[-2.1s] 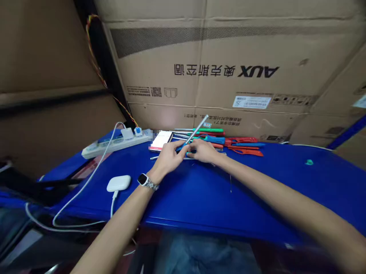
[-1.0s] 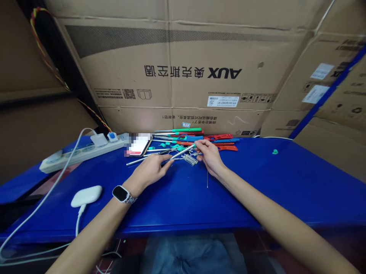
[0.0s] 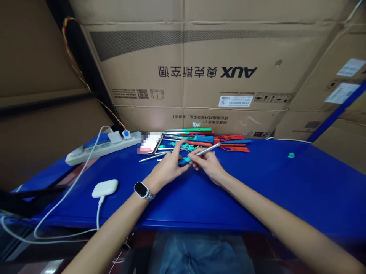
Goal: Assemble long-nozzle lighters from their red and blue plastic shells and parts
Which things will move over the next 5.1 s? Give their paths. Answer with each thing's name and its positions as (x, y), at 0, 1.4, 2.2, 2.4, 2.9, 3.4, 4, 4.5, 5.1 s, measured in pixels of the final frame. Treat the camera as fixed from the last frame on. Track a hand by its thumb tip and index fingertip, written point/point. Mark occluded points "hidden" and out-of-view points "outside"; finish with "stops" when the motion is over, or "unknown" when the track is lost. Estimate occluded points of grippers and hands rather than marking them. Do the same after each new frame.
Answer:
blue long-nozzle lighter: (188, 159) (196, 155) (197, 147) (196, 144) (194, 141) (180, 175) (185, 173) (189, 174) (178, 176)
clear-handled screwdriver: (218, 173) (218, 173) (218, 173) (218, 173) (218, 173) (218, 173) (218, 173) (217, 164) (187, 152)
left hand: (189, 164)/(185, 141) (185, 165)/(185, 164) (192, 163)/(190, 164) (190, 167)/(190, 160) (168, 153)/(170, 163) (182, 162)/(173, 172) (193, 166)/(185, 170) (195, 179)/(193, 172) (181, 155)/(177, 160)
right hand: (187, 156)/(190, 157) (200, 144)/(209, 161) (189, 153)/(193, 160) (185, 162)/(190, 157) (193, 159)/(201, 152) (182, 180)/(181, 169) (209, 157)/(206, 156) (211, 161)/(209, 152) (186, 151)/(190, 150)

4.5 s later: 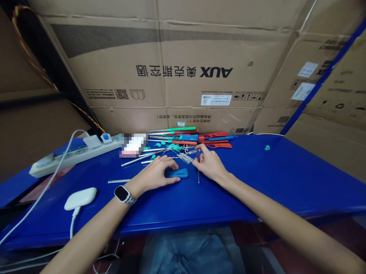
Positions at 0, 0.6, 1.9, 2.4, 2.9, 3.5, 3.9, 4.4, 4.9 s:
blue long-nozzle lighter: (170, 174) (157, 177) (157, 177) (157, 177) (157, 177) (168, 173) stops
clear-handled screwdriver: (198, 161) (169, 151) (179, 149) (180, 148) (183, 147) (184, 152) (182, 153) (185, 153) (181, 153)
left hand: (181, 178)/(178, 171) (166, 156)/(162, 161) (174, 163)/(172, 166) (174, 163)/(171, 166) (181, 167)/(178, 163) (182, 177)/(180, 171) stops
right hand: (196, 160)/(194, 151) (170, 151)/(174, 150) (181, 143)/(186, 144) (181, 142)/(187, 144) (183, 143)/(189, 144) (180, 150)/(185, 151) (179, 151)/(184, 152) (178, 152)/(187, 153) (182, 147)/(176, 148)

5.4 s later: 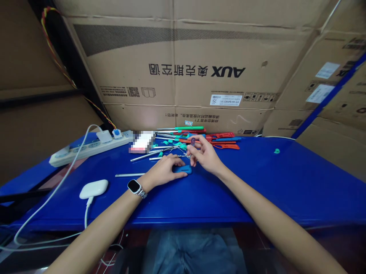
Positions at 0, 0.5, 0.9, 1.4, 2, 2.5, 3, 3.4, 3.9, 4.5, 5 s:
left hand: (188, 175)/(186, 169) (187, 150)/(186, 148) (200, 139)/(196, 142) (199, 141)/(194, 141) (199, 142)/(196, 142) (195, 140)/(201, 139) (194, 141)/(197, 143) (197, 142)/(194, 145) (183, 145)/(184, 146) (188, 173)/(185, 169) (188, 173)/(187, 168)
right hand: (188, 146)/(190, 142) (185, 148)/(197, 146) (185, 150)/(196, 148) (185, 155)/(190, 150) (185, 154)/(189, 153) (190, 149)/(189, 151) (191, 150)/(189, 147) (185, 150)/(194, 148) (186, 152)/(191, 150) (193, 141)/(185, 140) (185, 143)/(193, 142)

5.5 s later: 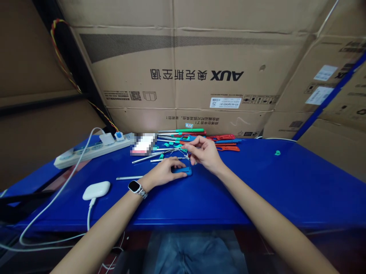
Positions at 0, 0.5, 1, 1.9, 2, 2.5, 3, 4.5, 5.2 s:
blue long-nozzle lighter: (176, 171) (175, 171) (175, 171) (174, 172) (172, 172) (174, 172) (188, 159) (186, 138) (183, 138)
clear-handled screwdriver: (190, 154) (190, 153) (190, 152) (192, 149) (200, 148) (210, 170) stops
left hand: (188, 175)/(188, 170) (188, 175)/(188, 170) (189, 175)/(188, 170) (187, 179)/(185, 165) (183, 180)/(181, 165) (181, 177)/(180, 171) (192, 166)/(195, 158) (180, 150)/(177, 147) (183, 154)/(178, 150)
right hand: (184, 146)/(192, 147) (191, 148)/(186, 145) (189, 148)/(193, 147) (190, 147)/(190, 144) (196, 144)/(197, 143) (200, 167)/(202, 167) (195, 162)/(194, 163) (195, 139)/(195, 138) (196, 140)/(194, 136)

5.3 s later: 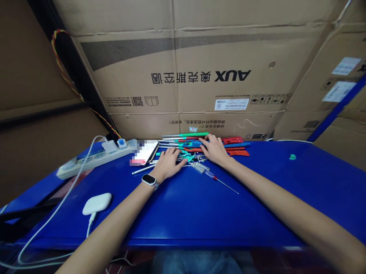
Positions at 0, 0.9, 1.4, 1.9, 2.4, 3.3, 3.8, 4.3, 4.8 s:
red lighter shell half: (238, 153) (238, 153) (238, 153) (230, 152) (238, 153) (221, 165) (183, 185) (183, 187) (191, 186)
red lighter shell half: hidden hidden hidden hidden (238, 150) (220, 159) (185, 179) (183, 178) (196, 151)
left hand: (187, 160)/(183, 154) (189, 160)/(186, 155) (187, 160)/(185, 154) (203, 158)/(203, 157) (223, 155)/(222, 151) (202, 164)/(201, 164) (186, 194)/(183, 182) (178, 179)/(177, 176) (185, 186)/(180, 179)
right hand: (201, 145)/(199, 139) (198, 152)/(192, 147) (199, 151)/(193, 146) (232, 155)/(224, 153) (238, 157)/(235, 150) (224, 169)/(220, 166) (192, 186)/(193, 185) (191, 181)/(187, 175) (199, 152)/(198, 149)

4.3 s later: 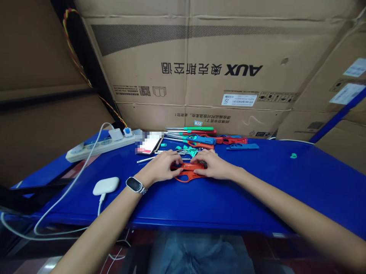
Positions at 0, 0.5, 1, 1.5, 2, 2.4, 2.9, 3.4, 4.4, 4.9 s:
red lighter shell half: (189, 175) (197, 174) (193, 174) stops
red lighter shell half: (190, 166) (201, 143) (198, 144) stops
small igniter with thin wires: hidden hidden (198, 159) (204, 151) (204, 150) (208, 150) (209, 150) (209, 149) (196, 159) (194, 155)
left hand: (182, 169)/(181, 166) (190, 175)/(184, 169) (184, 163)/(181, 159) (180, 149)/(180, 150) (185, 142)/(184, 143) (186, 152)/(184, 146) (187, 155)/(186, 154) (187, 159)/(189, 155) (187, 157)/(187, 158) (189, 157)/(190, 158)
right hand: (195, 171)/(191, 166) (203, 145)/(202, 142) (197, 162)/(201, 160) (203, 153)/(204, 153) (201, 153)/(202, 149) (202, 153)/(207, 158) (210, 153)/(215, 158) (209, 151)/(214, 157) (197, 164)/(197, 156) (196, 155)/(197, 158)

